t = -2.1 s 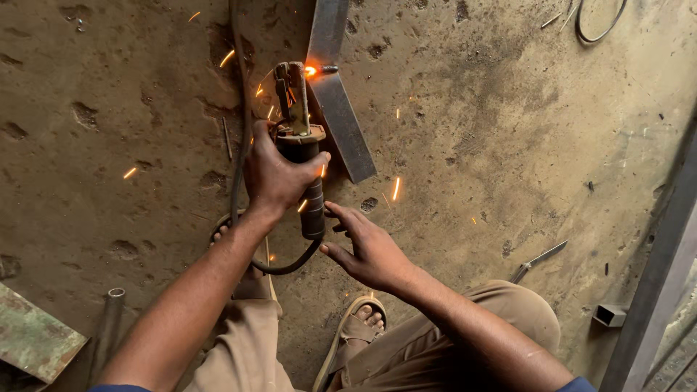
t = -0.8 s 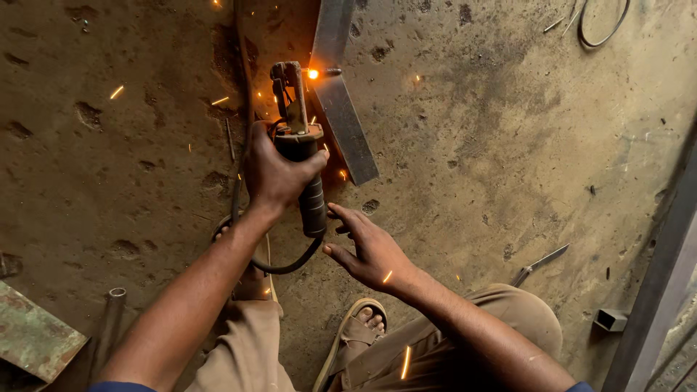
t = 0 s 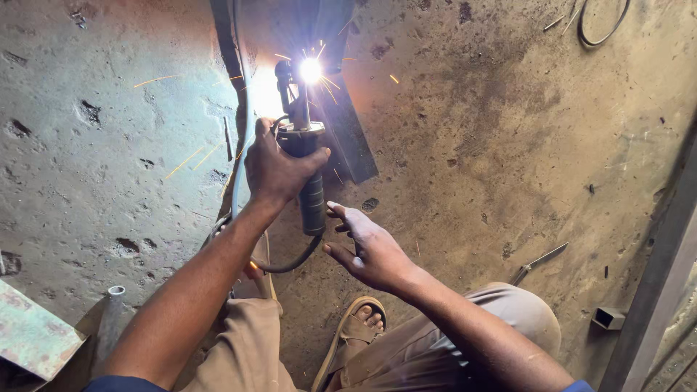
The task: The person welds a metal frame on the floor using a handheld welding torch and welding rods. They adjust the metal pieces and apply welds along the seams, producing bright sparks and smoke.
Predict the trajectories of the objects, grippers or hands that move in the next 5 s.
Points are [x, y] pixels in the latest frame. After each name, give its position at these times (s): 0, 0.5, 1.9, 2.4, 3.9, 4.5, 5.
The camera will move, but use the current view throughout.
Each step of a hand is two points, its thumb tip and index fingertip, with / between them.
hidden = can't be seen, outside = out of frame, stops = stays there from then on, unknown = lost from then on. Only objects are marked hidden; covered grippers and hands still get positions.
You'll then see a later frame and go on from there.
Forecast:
welding electrode holder with black handle: [301, 138] [298, 140] [300, 137] [300, 137] [294, 158] [305, 147] [309, 145]
short welding rod stub: hidden hidden hidden hidden [273, 90] [288, 77] hidden
left hand: [326, 151]/[280, 122] [323, 152]/[282, 124] [325, 152]/[279, 125] [324, 150]/[290, 124] [308, 166]/[269, 148] [323, 154]/[280, 133] [325, 153]/[278, 135]
right hand: [325, 251]/[332, 203] [324, 251]/[331, 202] [324, 250]/[332, 203] [327, 246]/[334, 197] [357, 193]/[389, 181] [359, 184]/[380, 182] [360, 181]/[374, 183]

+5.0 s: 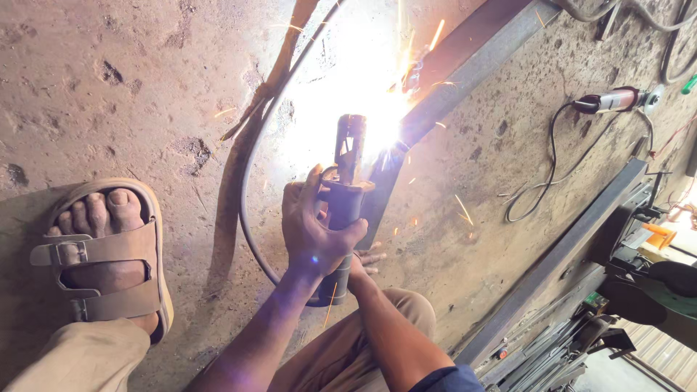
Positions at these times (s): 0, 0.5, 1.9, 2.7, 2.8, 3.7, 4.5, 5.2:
left hand: [359, 221]/[317, 167] [357, 224]/[329, 169] [366, 224]/[325, 171] [363, 221]/[329, 168] [363, 224]/[326, 172] [365, 219]/[340, 167] [366, 222]/[334, 170] [370, 228]/[347, 187]

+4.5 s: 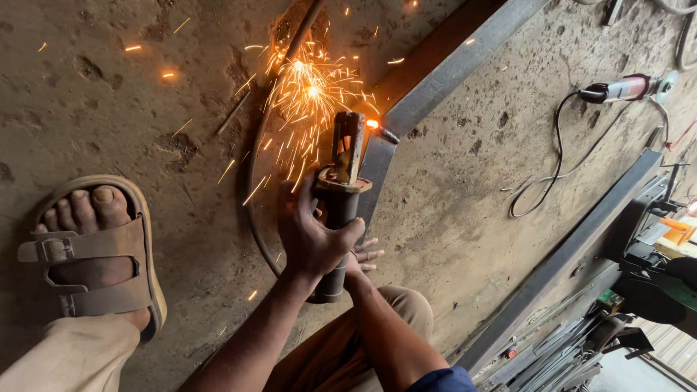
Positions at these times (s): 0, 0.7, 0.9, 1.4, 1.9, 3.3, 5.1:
welding electrode holder with black handle: [342, 199] [340, 199] [339, 202] [341, 201] [345, 199] [420, 283] outside
short welding rod stub: [368, 123] hidden hidden hidden hidden [406, 104] hidden
left hand: [351, 217]/[317, 165] [356, 223]/[332, 181] [349, 220]/[313, 168] [349, 219]/[317, 166] [358, 208]/[326, 160] [366, 242]/[358, 199] unknown
right hand: [320, 237]/[313, 227] [320, 239]/[314, 229] [319, 241]/[312, 229] [317, 240]/[311, 228] [317, 243]/[312, 229] [303, 266]/[378, 245] unknown

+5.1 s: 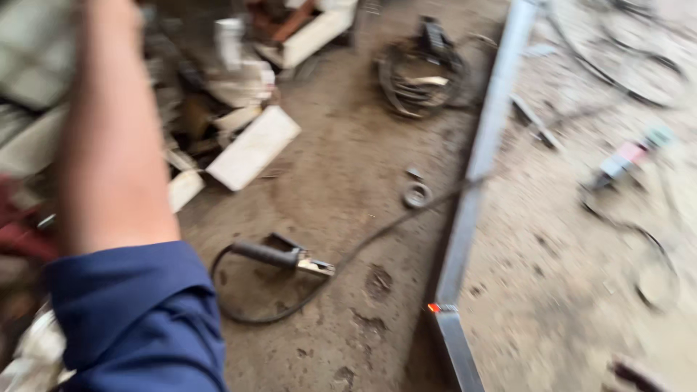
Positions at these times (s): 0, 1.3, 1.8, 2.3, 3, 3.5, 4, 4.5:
welding electrode holder with black handle: [283, 257] [283, 257] [284, 263] [377, 361] [378, 371] [375, 379] [364, 375] [360, 368]
long welding rod: hidden [464, 382] [586, 370] [525, 342] [527, 352] [525, 353] [523, 380] [489, 367]
left hand: [221, 23]/[215, 9] [383, 387]/[375, 379] [282, 277]/[288, 245] outside/[400, 362] outside/[404, 383] outside/[394, 385] outside/[376, 390] [376, 386]/[373, 369]

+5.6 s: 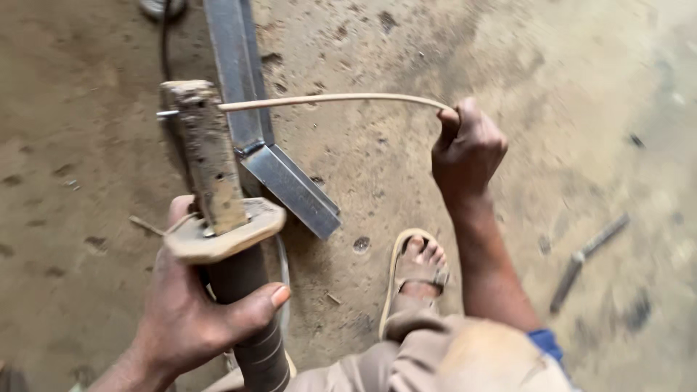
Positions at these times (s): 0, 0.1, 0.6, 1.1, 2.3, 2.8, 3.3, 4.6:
welding electrode holder with black handle: [229, 245] [238, 236] [306, 278] [363, 269] [344, 262] [340, 248] [360, 257] [357, 268]
long welding rod: [338, 97] [334, 117] [310, 167] [340, 181] [318, 172] [315, 160] [331, 172] [330, 180]
left hand: [273, 294]/[250, 222] [287, 287]/[248, 210] [344, 290]/[271, 248] [341, 312]/[342, 233] [344, 297]/[316, 229] [334, 271]/[311, 215] [325, 301]/[332, 221] [329, 298]/[339, 236]
right hand: [444, 104]/[455, 121] [427, 122]/[436, 131] [390, 264]/[393, 256] [387, 257]/[388, 251] [387, 260]/[387, 251] [387, 261]/[386, 251] [392, 262]/[387, 250] [386, 257]/[388, 250]

